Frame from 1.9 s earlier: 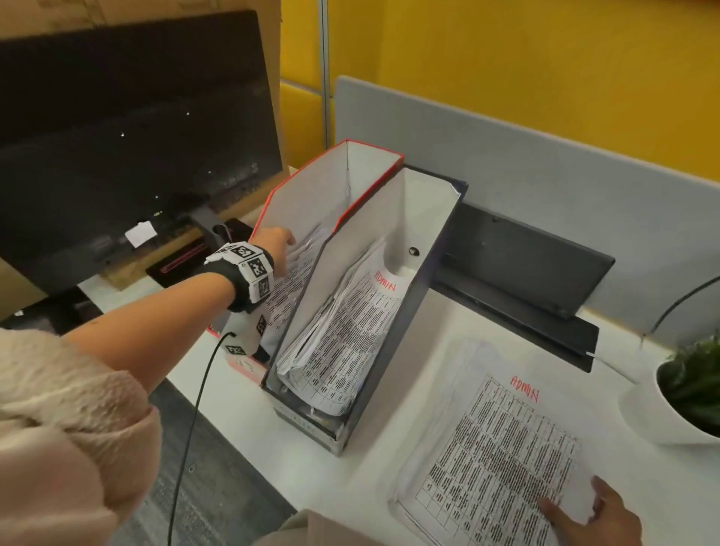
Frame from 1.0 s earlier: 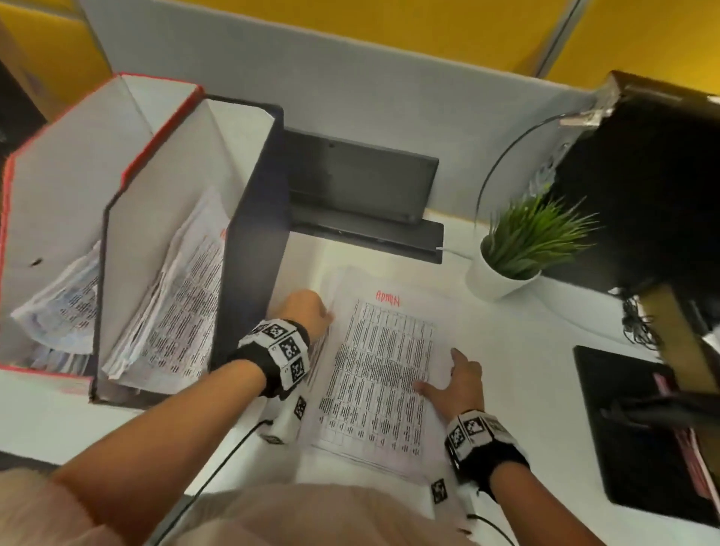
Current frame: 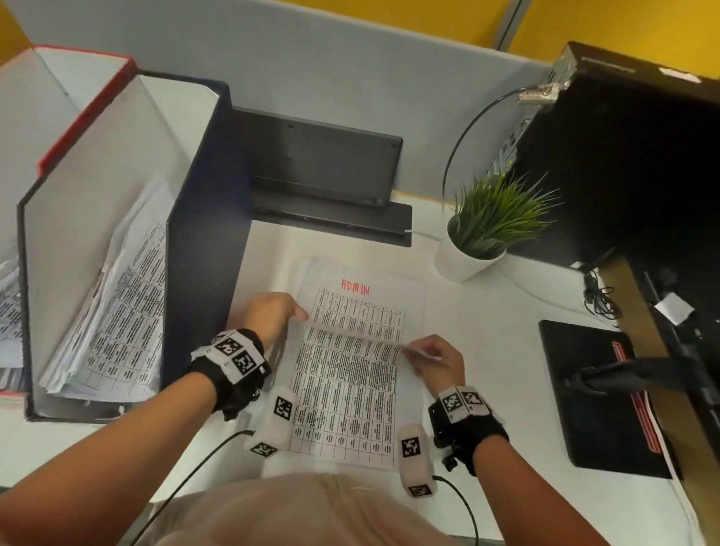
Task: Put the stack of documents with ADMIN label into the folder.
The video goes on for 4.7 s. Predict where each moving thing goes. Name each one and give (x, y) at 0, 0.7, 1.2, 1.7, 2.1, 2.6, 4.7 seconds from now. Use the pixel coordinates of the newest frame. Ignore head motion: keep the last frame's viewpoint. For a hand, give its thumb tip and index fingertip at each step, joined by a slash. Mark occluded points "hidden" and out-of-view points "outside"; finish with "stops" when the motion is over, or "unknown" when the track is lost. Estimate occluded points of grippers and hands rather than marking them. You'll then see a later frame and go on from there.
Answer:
left hand: (293, 314)/(301, 317) (304, 300)/(312, 292) (285, 311)/(303, 311) (315, 313)/(296, 318) (297, 305)/(303, 301) (295, 308)/(308, 313) (307, 319)/(299, 332)
right hand: (405, 354)/(410, 349) (417, 359)/(420, 360) (416, 363)/(410, 356) (416, 365)/(415, 356) (415, 361)/(419, 357) (410, 352)/(416, 347) (423, 349)/(423, 345)

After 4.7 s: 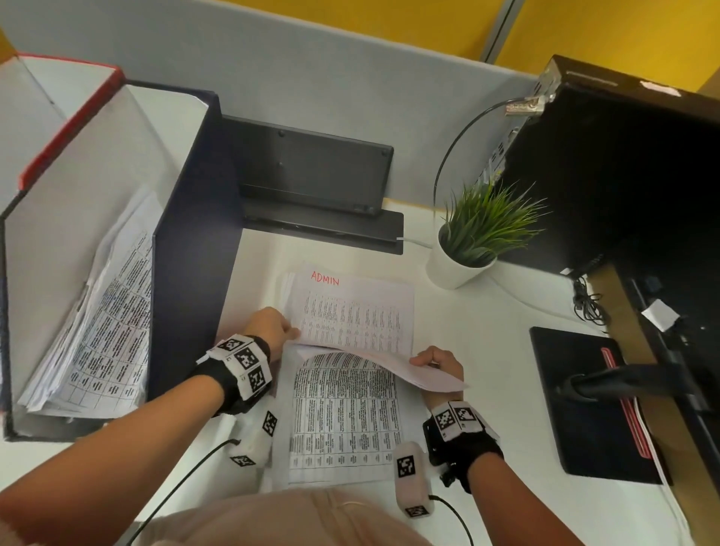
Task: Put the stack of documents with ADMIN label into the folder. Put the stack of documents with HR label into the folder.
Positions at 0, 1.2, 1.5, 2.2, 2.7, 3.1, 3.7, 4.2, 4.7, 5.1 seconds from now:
stack of ADMIN documents with dark printed tables: (347, 383) (369, 349) (386, 263) (354, 279) (224, 192) (72, 215) (132, 294) (102, 315) stops
stack of HR forms: hidden hidden (328, 404) (328, 404) (328, 404) (328, 404) (328, 404) (328, 404) (328, 404) (339, 379)
left hand: (298, 329)/(291, 342) (327, 318)/(322, 306) (320, 270)/(321, 241) (321, 302)/(316, 285) (195, 201)/(160, 215) (36, 219)/outside (96, 283)/(107, 262) (255, 226)/(275, 214) (306, 330)/(283, 336) (296, 320)/(291, 336)
right hand: (415, 358)/(415, 354) (424, 320)/(428, 312) (452, 262)/(466, 247) (388, 307)/(405, 287) (383, 298)/(401, 273) (383, 352)/(410, 332) (383, 385)/(414, 344) (382, 379)/(408, 339) (381, 379)/(405, 341) (383, 379)/(406, 325)

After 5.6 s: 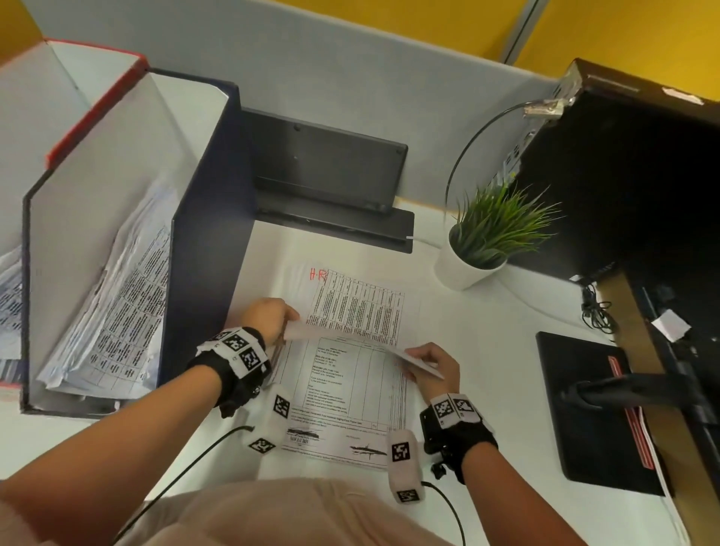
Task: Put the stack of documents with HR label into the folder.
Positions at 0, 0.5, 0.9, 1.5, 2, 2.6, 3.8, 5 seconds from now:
stack of HR forms: (343, 374) (346, 373) (346, 371) (350, 383) (350, 379) (352, 378) (354, 373) (373, 346)
left hand: (289, 315)/(293, 316) (316, 327)/(283, 333) (303, 326)/(287, 334) (293, 320)/(309, 319) (320, 329)/(300, 330) (314, 326)/(299, 337) (299, 321)/(289, 333) (336, 312)/(332, 300)
right hand: (403, 363)/(408, 359) (406, 369)/(408, 360) (399, 355)/(418, 364) (396, 353)/(405, 347) (415, 370)/(430, 374) (418, 365)/(424, 366) (416, 368)/(416, 363) (423, 317)/(430, 311)

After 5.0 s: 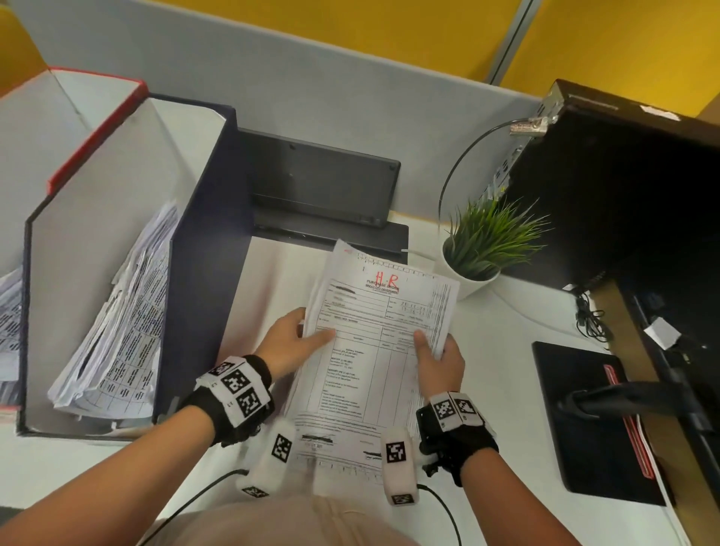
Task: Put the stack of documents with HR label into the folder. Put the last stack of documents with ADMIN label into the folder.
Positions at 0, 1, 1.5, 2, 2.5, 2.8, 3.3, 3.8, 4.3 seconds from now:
stack of HR forms: (369, 360) (361, 291) (303, 229) outside (34, 252) (37, 252) (7, 256) stops
left hand: (332, 326)/(328, 314) (321, 295)/(318, 279) (248, 246)/(242, 239) outside (19, 273)/(6, 251) (8, 294)/(1, 247) (147, 182)/(161, 173) (301, 342)/(283, 349) (295, 327)/(285, 349)
right hand: (419, 330)/(426, 324) (396, 300)/(411, 283) (395, 308)/(405, 294) (379, 375)/(397, 356) (372, 403)/(397, 365) (372, 400)/(398, 364) (377, 391)/(397, 358) (373, 397)/(395, 356) (372, 385)/(416, 340)

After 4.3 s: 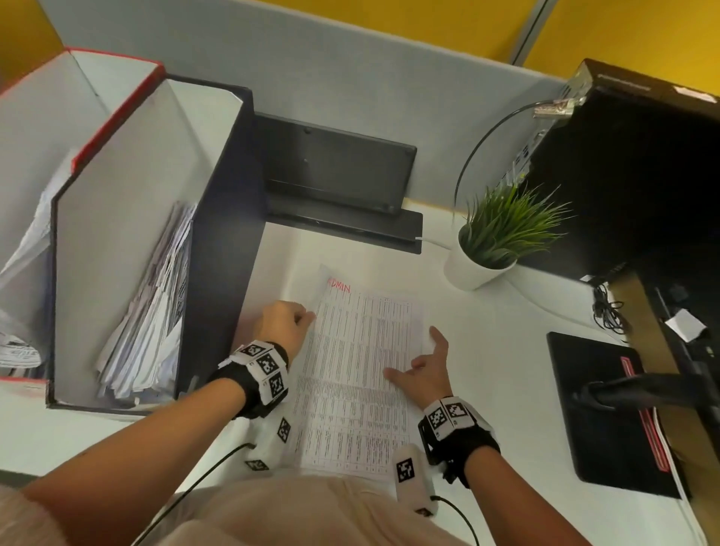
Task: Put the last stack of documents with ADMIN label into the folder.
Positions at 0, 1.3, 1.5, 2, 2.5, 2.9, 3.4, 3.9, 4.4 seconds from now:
stack of ADMIN documents with faint print: (354, 377) (355, 370) (360, 368) (360, 374) (364, 376) (366, 374) (365, 372) (365, 374) (369, 369)
left hand: (310, 312)/(300, 333) (319, 314)/(305, 327) (318, 312)/(317, 325) (301, 318)/(310, 318) (332, 323)/(312, 325) (315, 310)/(326, 302) (298, 307)/(310, 303) (314, 321)/(298, 330) (305, 324)/(316, 326)
right hand: (385, 371)/(430, 327) (421, 366)/(426, 368) (420, 375)/(426, 371) (405, 358)/(417, 358) (421, 372)/(433, 373) (431, 370)/(432, 373) (427, 368)/(428, 365) (427, 368)/(439, 370) (433, 364)/(439, 364)

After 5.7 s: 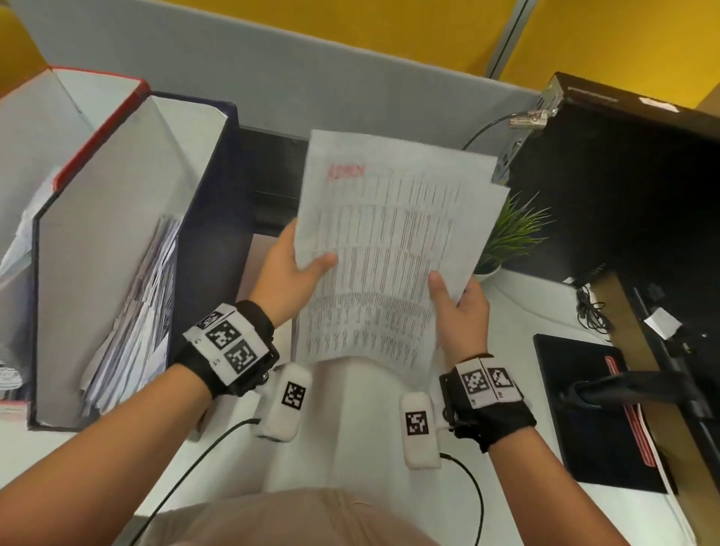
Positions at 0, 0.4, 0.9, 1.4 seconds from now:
stack of ADMIN documents with faint print: (385, 250) (378, 273) (379, 274) (216, 145)
left hand: (335, 252)/(322, 218) (333, 264)/(329, 242) (329, 304)/(325, 287) (150, 189)/(136, 161)
right hand: (433, 274)/(440, 259) (414, 284)/(428, 266) (404, 301)/(416, 284) (416, 319)/(422, 298)

